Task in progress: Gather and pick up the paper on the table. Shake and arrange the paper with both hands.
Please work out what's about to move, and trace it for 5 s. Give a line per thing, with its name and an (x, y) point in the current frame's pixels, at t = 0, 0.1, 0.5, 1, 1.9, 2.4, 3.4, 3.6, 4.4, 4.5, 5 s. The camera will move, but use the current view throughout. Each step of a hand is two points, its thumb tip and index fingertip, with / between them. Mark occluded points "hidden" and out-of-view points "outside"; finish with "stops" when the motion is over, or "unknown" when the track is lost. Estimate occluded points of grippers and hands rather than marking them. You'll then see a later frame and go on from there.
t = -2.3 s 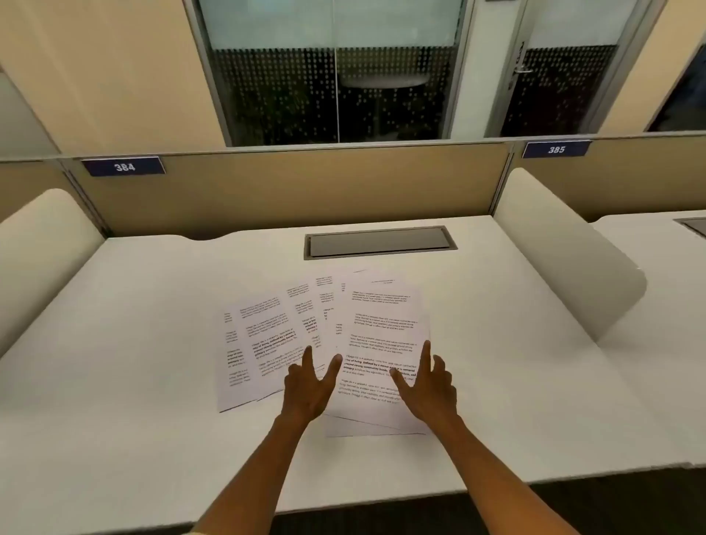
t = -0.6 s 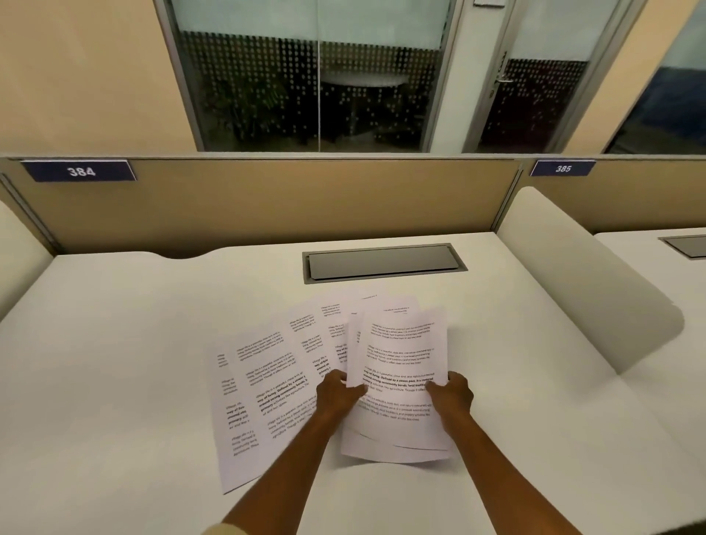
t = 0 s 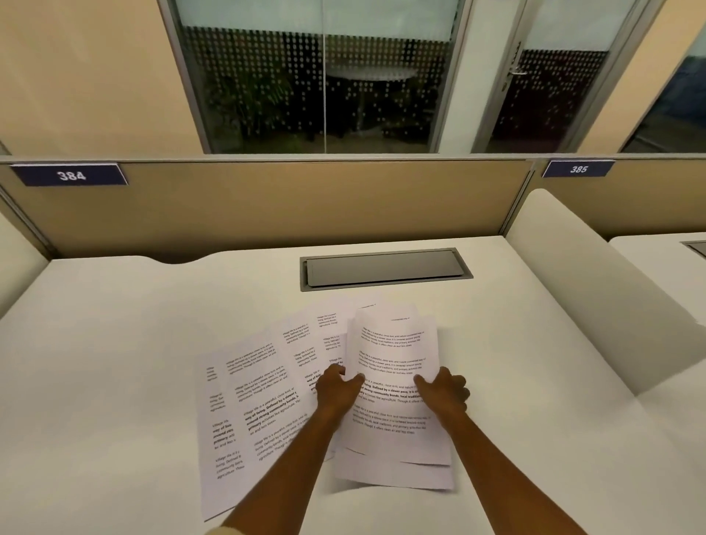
stack of printed paper sheets: (377, 393) (378, 391) (376, 386) (364, 383) (323, 396) (324, 396) (321, 398) (322, 399) (351, 326) (354, 309) (358, 290)
left hand: (364, 373)/(347, 369) (365, 370)/(347, 368) (367, 371)/(340, 366) (338, 380)/(318, 371) (265, 397)/(233, 402) (295, 377)/(268, 373) (287, 389)/(267, 387) (282, 397)/(271, 385) (317, 332)/(309, 317) (319, 323)/(311, 307) (320, 317)/(307, 298)
right hand: (416, 376)/(439, 378) (412, 371)/(438, 372) (414, 353)/(430, 364) (400, 360)/(410, 355) (364, 368)/(380, 358) (353, 379)/(368, 361) (360, 370)/(369, 369) (364, 377)/(371, 380) (392, 318)/(397, 309) (394, 305)/(400, 297) (400, 295)/(408, 281)

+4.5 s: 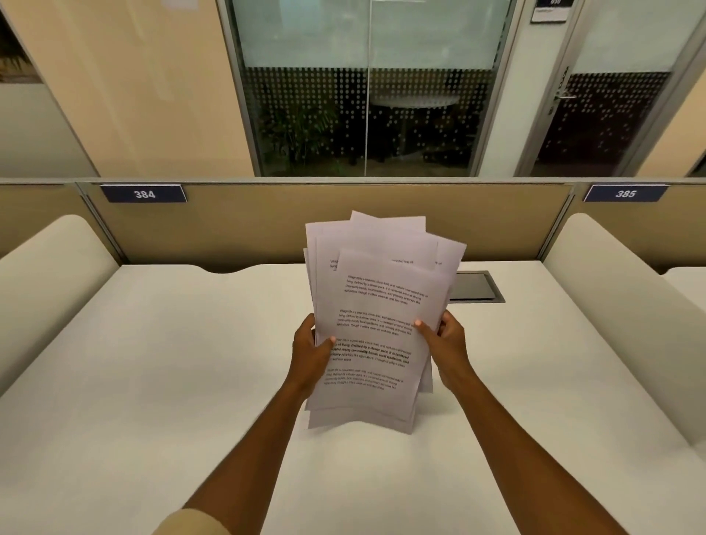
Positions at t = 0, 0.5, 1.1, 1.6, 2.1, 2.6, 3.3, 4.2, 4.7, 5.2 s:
stack of printed paper sheets: (375, 322) (379, 304) (370, 333) (367, 339) (370, 341) (371, 340) (371, 335) (369, 336) (370, 338) (368, 312)
left hand: (340, 333)/(334, 318) (342, 327)/(331, 308) (329, 320)/(322, 312) (314, 286)/(321, 313) (309, 282)/(320, 307) (308, 282)/(325, 306) (332, 333)/(330, 328) (331, 340)/(327, 331) (333, 348)/(330, 338) (326, 304)/(324, 305)
right hand: (415, 321)/(422, 314) (420, 311)/(429, 299) (405, 324)/(420, 312) (422, 296)/(401, 301) (425, 281)/(422, 306) (431, 284)/(419, 306) (399, 330)/(412, 318) (402, 346)/(411, 336) (405, 349)/(413, 340) (423, 308)/(432, 299)

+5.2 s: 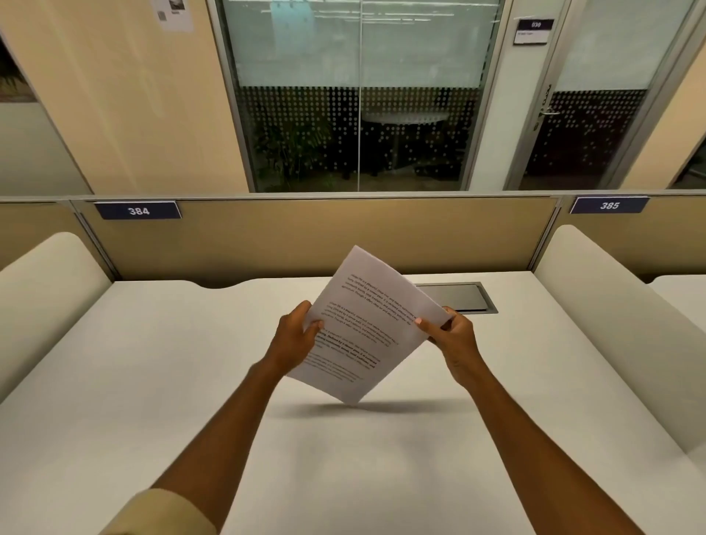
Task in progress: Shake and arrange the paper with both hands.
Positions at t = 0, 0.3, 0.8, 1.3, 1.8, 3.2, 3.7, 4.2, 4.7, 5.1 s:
stack of printed paper sheets: (362, 325) (354, 330) (375, 338) (367, 347) (364, 369) (361, 312) (370, 316) (375, 324) (371, 335) (369, 342)
left hand: (320, 318)/(319, 319) (328, 303)/(328, 308) (321, 314)/(305, 312) (301, 337)/(306, 332) (296, 375)/(297, 367) (318, 274)/(312, 283) (348, 267)/(343, 271) (333, 316)/(332, 307) (326, 337)/(330, 332) (320, 357)/(327, 357)
right hand: (416, 321)/(425, 311) (410, 326)/(416, 312) (419, 322)/(421, 316) (421, 337)/(423, 328) (415, 372)/(418, 358) (411, 359)/(420, 345) (400, 312)/(401, 304) (408, 320)/(410, 310) (400, 336)/(407, 322) (402, 350)/(406, 336)

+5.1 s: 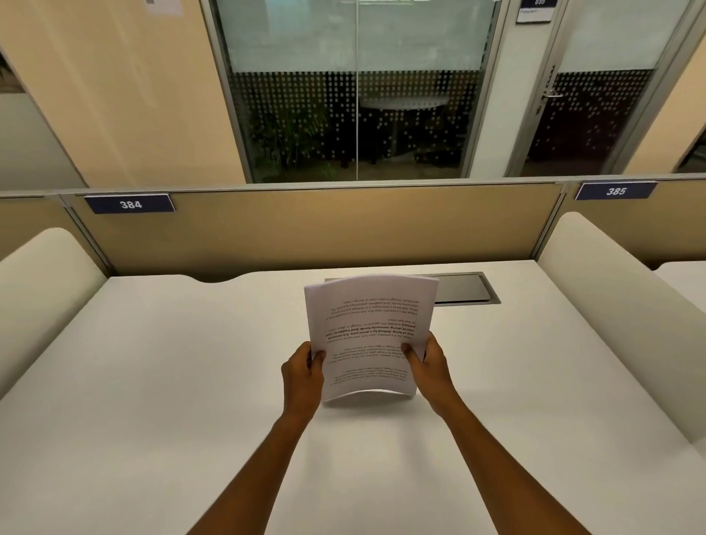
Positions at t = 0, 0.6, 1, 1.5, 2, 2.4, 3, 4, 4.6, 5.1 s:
stack of printed paper sheets: (370, 336) (370, 333) (357, 310) (353, 331) (371, 352) (369, 351) (366, 357) (366, 336) (349, 303) (371, 308)
left hand: (319, 353)/(327, 353) (320, 341)/(321, 344) (314, 298)/(312, 305) (336, 299)/(333, 304) (307, 326)/(294, 322) (295, 333)/(298, 327) (296, 357)/(299, 349) (294, 323)/(297, 326) (327, 256)/(328, 260) (354, 247)/(355, 251)
right hand: (404, 344)/(407, 330) (405, 339)/(408, 329) (419, 327)/(423, 315) (410, 320)/(410, 315) (428, 330)/(427, 324) (427, 332)/(426, 325) (423, 353)/(425, 339) (421, 347)/(426, 333) (421, 330)/(425, 318) (415, 316)/(411, 312)

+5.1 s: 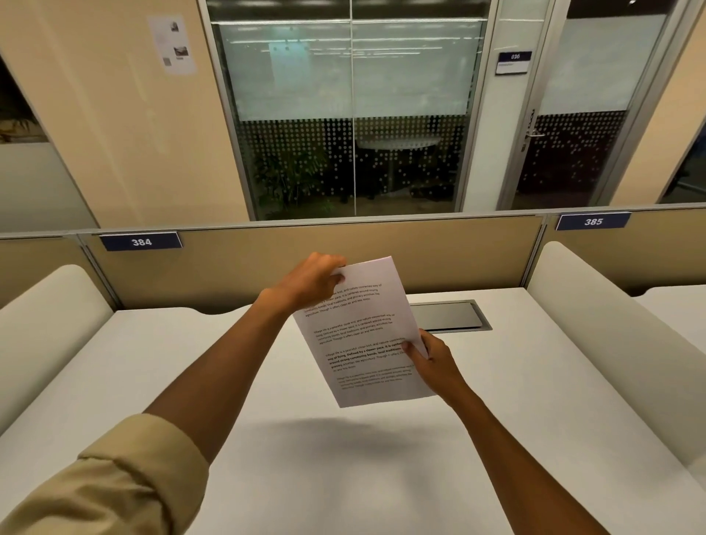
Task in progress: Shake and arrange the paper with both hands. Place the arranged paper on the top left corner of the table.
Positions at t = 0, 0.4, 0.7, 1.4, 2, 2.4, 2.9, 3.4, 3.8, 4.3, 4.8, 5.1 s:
stack of printed paper sheets: (362, 333) (373, 336) (376, 330) (371, 345) (341, 355) (287, 360) (189, 360) (139, 356) (124, 354) (122, 346) stops
left hand: (344, 277)/(346, 281) (341, 288)/(298, 255) (338, 345)/(334, 338) (330, 363)/(332, 360) (301, 370)/(303, 367) (245, 373)/(248, 370) (151, 368)/(152, 367) (104, 365)/(102, 367) (89, 361)/(86, 358) (77, 354)/(81, 352) (71, 356)/(80, 358) (71, 355)/(81, 357)
right hand: (404, 341)/(399, 337) (414, 339)/(409, 334) (415, 337)/(410, 332) (411, 352)/(408, 346) (384, 359)/(381, 353) (326, 363)/(326, 358) (224, 367)/(226, 363) (171, 356)/(178, 352) (152, 352)/(167, 343) (148, 344)/(154, 341) (143, 347)/(155, 344) (141, 348)/(159, 343)

